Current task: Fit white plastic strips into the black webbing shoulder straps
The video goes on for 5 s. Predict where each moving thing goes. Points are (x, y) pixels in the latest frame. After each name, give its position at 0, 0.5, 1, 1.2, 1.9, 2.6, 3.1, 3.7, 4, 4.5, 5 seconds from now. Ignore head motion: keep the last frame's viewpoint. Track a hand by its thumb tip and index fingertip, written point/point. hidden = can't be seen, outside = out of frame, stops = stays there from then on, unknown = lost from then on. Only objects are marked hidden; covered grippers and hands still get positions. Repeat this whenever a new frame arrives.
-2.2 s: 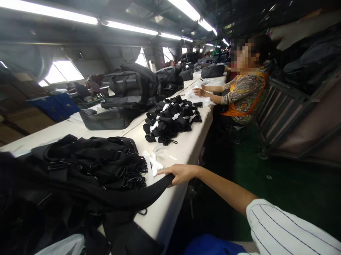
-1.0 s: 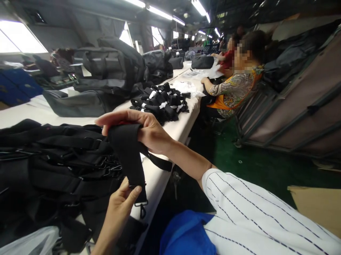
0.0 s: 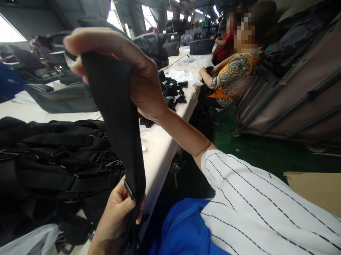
black webbing shoulder strap: (123, 127) (147, 145) (116, 159) (123, 162) (131, 163) (148, 159) (106, 166) (102, 175) (107, 178) (118, 176) (112, 172)
white plastic strip: (139, 131) (139, 131) (139, 131) (139, 131) (139, 131) (139, 131) (134, 131) (123, 134) (116, 148) (113, 144) (98, 169)
left hand: (137, 196)/(140, 184) (144, 190)/(149, 190) (112, 166)/(107, 154) (125, 161)/(118, 148) (128, 161)/(103, 148) (148, 165)/(152, 162) (109, 168)/(113, 163) (100, 175)/(109, 166) (102, 180)/(98, 162) (111, 179)/(114, 162) (110, 174)/(114, 165)

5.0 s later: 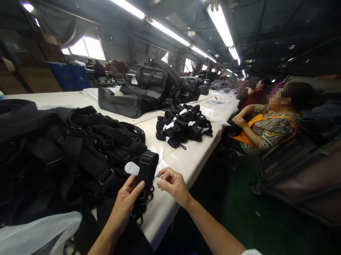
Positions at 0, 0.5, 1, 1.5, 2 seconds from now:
black webbing shoulder strap: (145, 181) (155, 182) (161, 190) (159, 195) (156, 199)
white plastic strip: (140, 172) (152, 180) (158, 186) (154, 185) (153, 185)
left hand: (146, 181)/(146, 174) (153, 190)/(152, 180) (158, 196)/(160, 193) (152, 187)/(153, 185) (151, 190)/(154, 187)
right hand: (159, 183)/(165, 186) (157, 191)/(158, 180) (159, 190)/(155, 190) (155, 184)/(153, 187) (150, 188)/(153, 185)

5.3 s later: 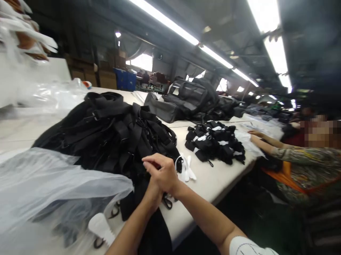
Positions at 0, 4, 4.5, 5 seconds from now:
black webbing shoulder strap: hidden (260, 214) (252, 188) (245, 201)
left hand: (173, 171)/(172, 176) (220, 170)/(229, 184) (261, 228)/(248, 211) (225, 209)/(220, 205)

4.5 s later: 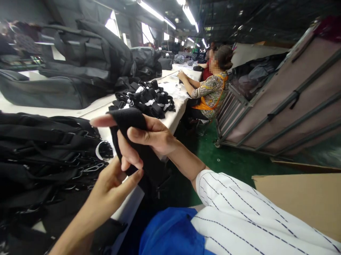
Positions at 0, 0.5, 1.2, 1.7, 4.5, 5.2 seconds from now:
black webbing shoulder strap: (140, 142) (143, 155) (145, 164) (157, 178) (118, 163) (83, 171)
white plastic strip: (102, 149) (102, 149) (102, 149) (102, 149) (102, 149) (108, 145)
left hand: (144, 173)/(143, 162) (140, 168)/(141, 166) (150, 177)/(158, 172) (165, 199)/(171, 192) (121, 167)/(122, 160) (88, 167)/(92, 163)

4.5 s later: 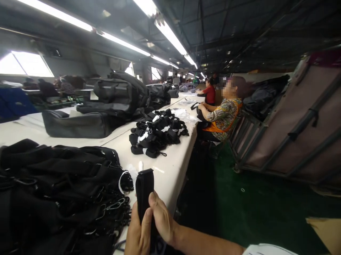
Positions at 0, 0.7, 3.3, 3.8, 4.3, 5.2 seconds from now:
black webbing shoulder strap: (145, 198) (111, 210) (126, 211) (122, 212) (119, 212) (144, 215)
white plastic strip: (124, 181) (133, 176) (137, 190) (133, 190) (131, 190) (139, 192)
left hand: (149, 204)/(147, 194) (119, 205)/(119, 198) (131, 206)/(130, 208) (132, 206)/(129, 208) (127, 204)/(124, 203) (146, 226)/(143, 197)
right hand: (151, 193)/(136, 195) (126, 172)/(127, 176) unknown

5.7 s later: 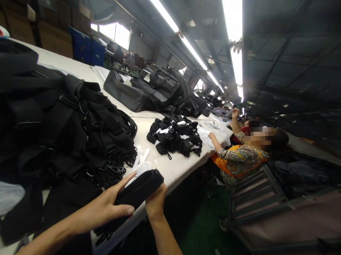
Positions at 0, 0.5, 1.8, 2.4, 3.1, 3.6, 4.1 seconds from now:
black webbing shoulder strap: (134, 196) (136, 197) hidden (132, 189) (125, 187) (126, 191) (129, 193)
white plastic strip: (141, 171) (134, 173) (140, 191) (140, 188) (126, 174) (133, 191) (130, 189)
left hand: (133, 205)/(136, 172) (133, 208)/(138, 179) unknown

